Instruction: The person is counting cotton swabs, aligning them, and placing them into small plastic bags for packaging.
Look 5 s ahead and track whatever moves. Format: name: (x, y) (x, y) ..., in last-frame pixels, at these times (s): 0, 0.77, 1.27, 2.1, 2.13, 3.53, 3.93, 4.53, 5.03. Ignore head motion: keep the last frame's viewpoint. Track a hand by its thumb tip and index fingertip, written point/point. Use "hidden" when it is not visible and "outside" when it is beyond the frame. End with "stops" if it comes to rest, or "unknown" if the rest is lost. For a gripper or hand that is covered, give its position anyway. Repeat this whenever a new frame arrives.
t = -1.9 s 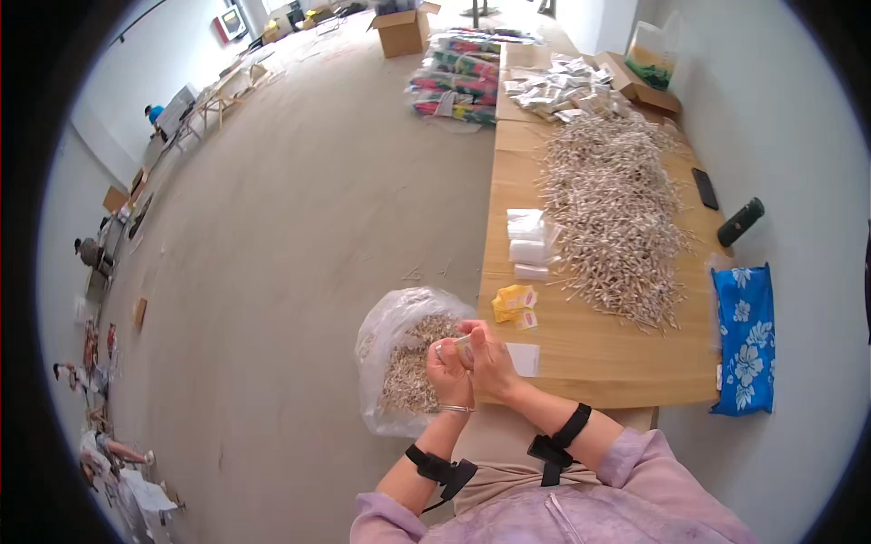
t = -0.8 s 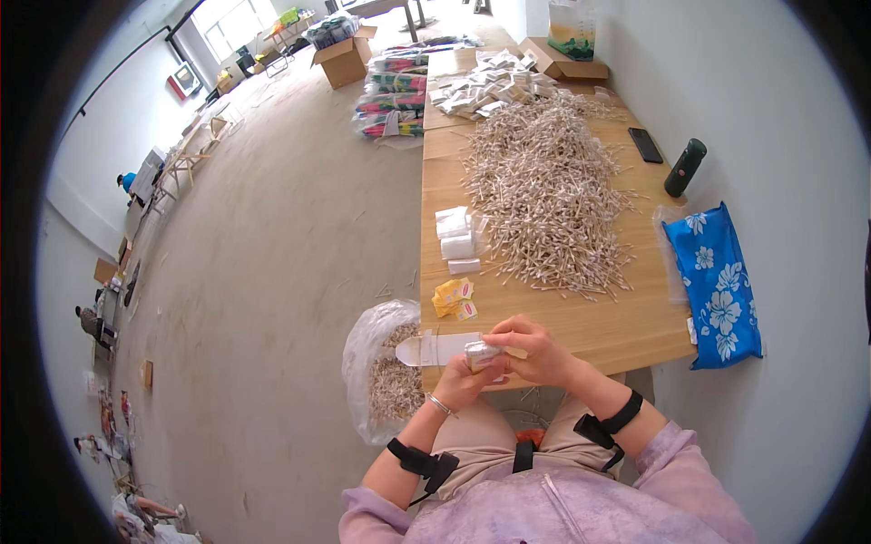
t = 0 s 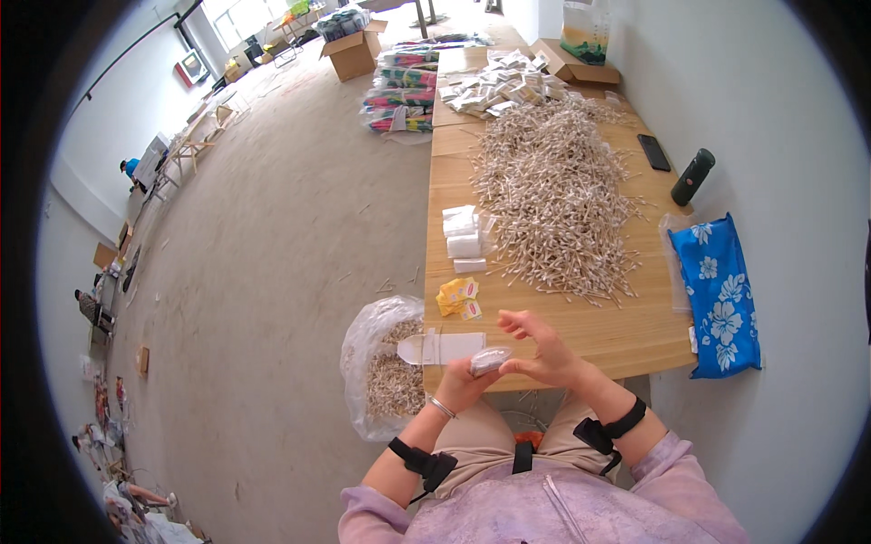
small plastic bag filled with cotton swabs: (489, 360) (504, 356) (506, 358) (507, 355) (507, 356) (506, 355) (507, 354) (504, 350) (500, 346)
left hand: (500, 372)/(501, 359) (501, 354)/(501, 354) (504, 360)/(505, 354) (507, 360)/(503, 348) (507, 361)/(503, 350) (500, 358)/(499, 351) (501, 356)/(501, 351) (497, 352)/(495, 346) (497, 349)/(495, 344)
right hand: (503, 360)/(502, 337) (513, 355)/(512, 355) (514, 358)/(513, 356) (519, 357)/(514, 348) (520, 357)/(515, 348) (519, 357)/(514, 350) (516, 356)/(514, 345) stops

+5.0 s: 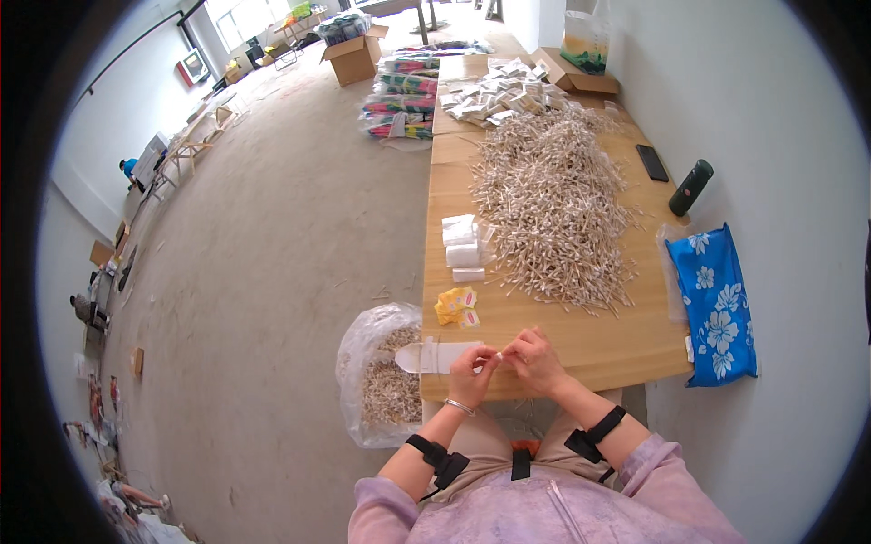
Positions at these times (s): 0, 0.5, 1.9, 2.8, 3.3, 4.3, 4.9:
small plastic bag filled with cotton swabs: (498, 356) (502, 363) (507, 364) (514, 367) (504, 381) hidden hidden
left hand: (496, 359)/(494, 354) (493, 363)/(491, 359) (501, 356)/(502, 357) (518, 374)/(519, 355) (501, 392)/(503, 356) (476, 375)/(476, 367) (466, 359)/(469, 353)
right hand: (507, 357)/(507, 355) (509, 363)/(513, 359) (512, 358)/(512, 359) (509, 342)/(508, 349) (508, 358)/(512, 368) (465, 247)/(472, 218) (483, 247)/(483, 246)

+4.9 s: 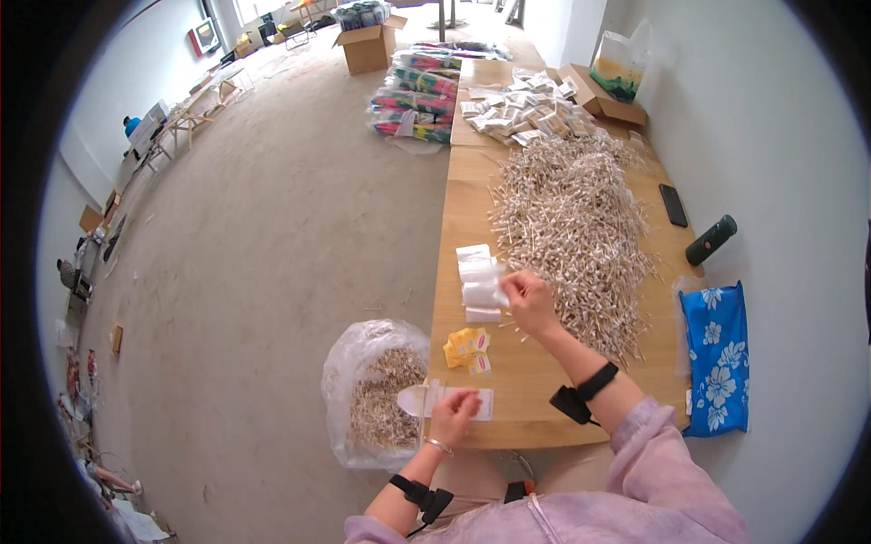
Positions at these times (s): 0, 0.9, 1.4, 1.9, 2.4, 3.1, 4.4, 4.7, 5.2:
small empty clear plastic bag: (495, 282) (418, 403) (404, 400) (399, 402) (397, 387) (391, 400) (404, 397) (404, 395) (420, 393)
left hand: (472, 397)/(475, 391) (411, 407)/(394, 398) (408, 405)/(393, 393) (407, 403)/(388, 393) (408, 400)/(392, 396) (400, 400)/(390, 403) (415, 400)/(416, 401) (417, 399)/(417, 400) (432, 401)/(432, 410)
right hand: (504, 284)/(504, 282) (433, 403)/(438, 403) (418, 408)/(424, 407) (415, 410)/(418, 406) (412, 406)/(415, 397) (410, 394)/(416, 391) (428, 392)/(427, 389) (422, 383)/(426, 380) (431, 379)/(430, 376)

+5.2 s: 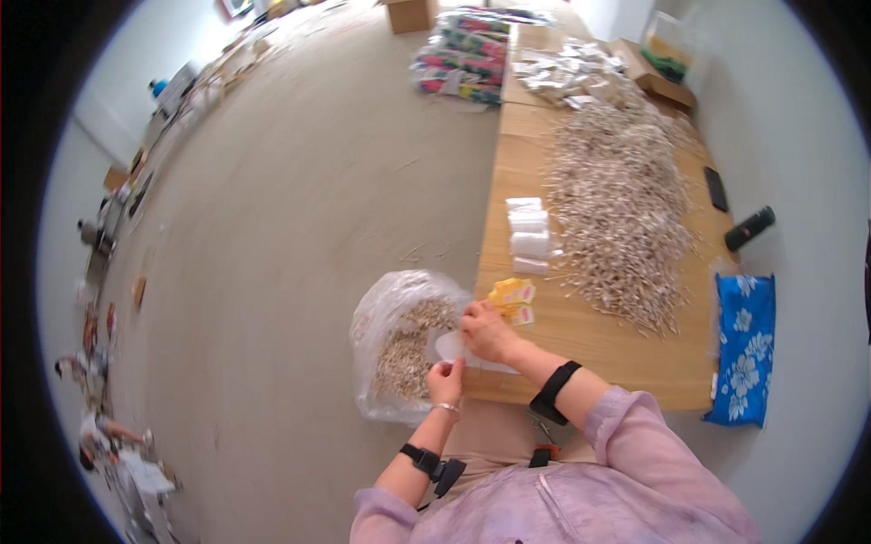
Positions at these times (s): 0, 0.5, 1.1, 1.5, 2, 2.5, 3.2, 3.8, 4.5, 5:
small bunch of cotton swabs: hidden hidden (580, 311) (581, 325) (572, 329) (551, 339) (551, 352) (559, 352) (556, 355) (550, 354)
left hand: (461, 356)/(460, 367) (519, 373)/(511, 369) (555, 351)/(562, 324) (555, 325)/(564, 304) (540, 342)/(548, 328) (538, 362)/(543, 356) (529, 336)/(544, 323) (554, 363)/(556, 345) (550, 333)/(556, 323) (538, 340)/(538, 337)
right hand: (464, 333)/(462, 331) (650, 294)/(674, 292) (582, 320)/(584, 301) (614, 321)/(630, 298) (596, 334)/(604, 323) (568, 346)/(567, 339) (594, 342)/(592, 321) (597, 323)/(597, 321) (591, 348)/(598, 332) (600, 335)/(602, 332)

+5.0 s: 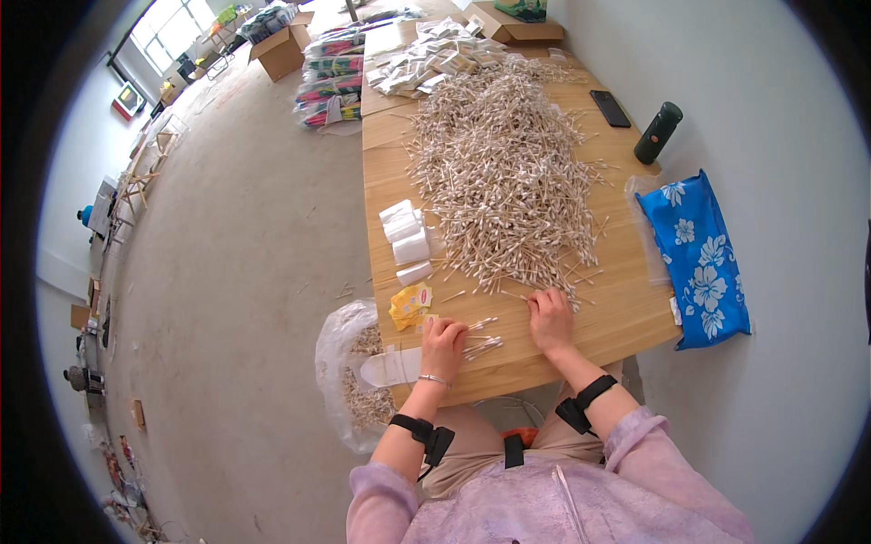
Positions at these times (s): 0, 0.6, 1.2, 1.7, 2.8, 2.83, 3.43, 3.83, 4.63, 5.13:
left hand: (464, 332)/(463, 329) (456, 341)/(454, 331) (463, 335)/(460, 326) (469, 358)/(453, 325) (452, 362)/(440, 342) (453, 361)/(440, 341) (452, 335)/(450, 331) (461, 338)/(461, 337) (472, 348)/(472, 347) (467, 373)/(456, 362)
right hand: (530, 305)/(530, 300) (481, 323)/(480, 321) (499, 309)/(500, 307) (513, 370)/(512, 364) (487, 345)/(482, 335) (486, 344)/(482, 336) (480, 339)/(481, 336) (476, 355)/(476, 355) (481, 358)/(479, 368) (490, 379)/(493, 372)

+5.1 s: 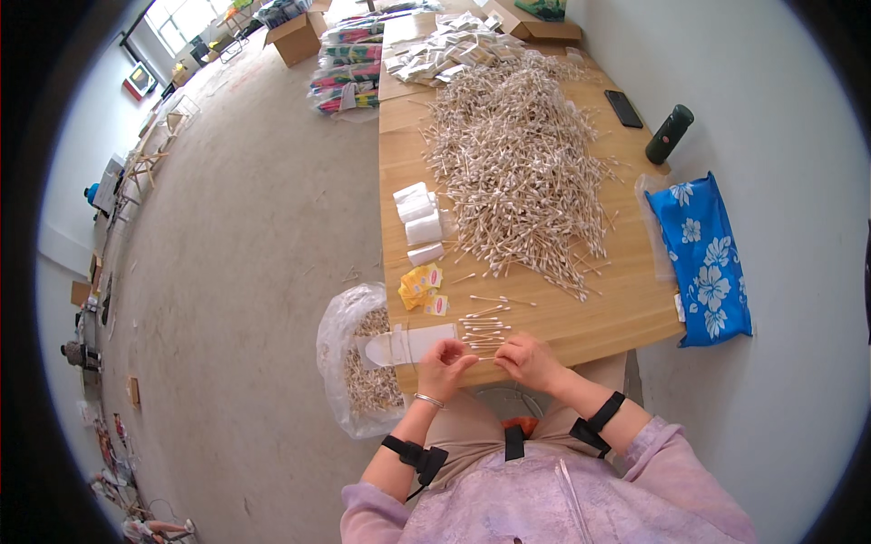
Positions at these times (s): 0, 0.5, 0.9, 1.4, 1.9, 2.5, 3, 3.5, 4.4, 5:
left hand: (473, 358)/(462, 346) (483, 348)/(467, 308) (489, 343)/(482, 311) (489, 342)/(466, 300) (461, 333)/(446, 309) (449, 325)/(452, 315) (453, 341)/(453, 318) (454, 329)/(448, 310) (435, 322)/(439, 307) (441, 323)/(444, 306)
right hand: (495, 364)/(499, 357) (515, 317)/(518, 300) (523, 292)/(519, 289) (503, 313)/(496, 305) (509, 323)/(510, 298) (481, 371)/(489, 322) (491, 360)/(502, 309) (505, 329)/(518, 292) (476, 367)/(478, 319) (492, 319)/(504, 288)

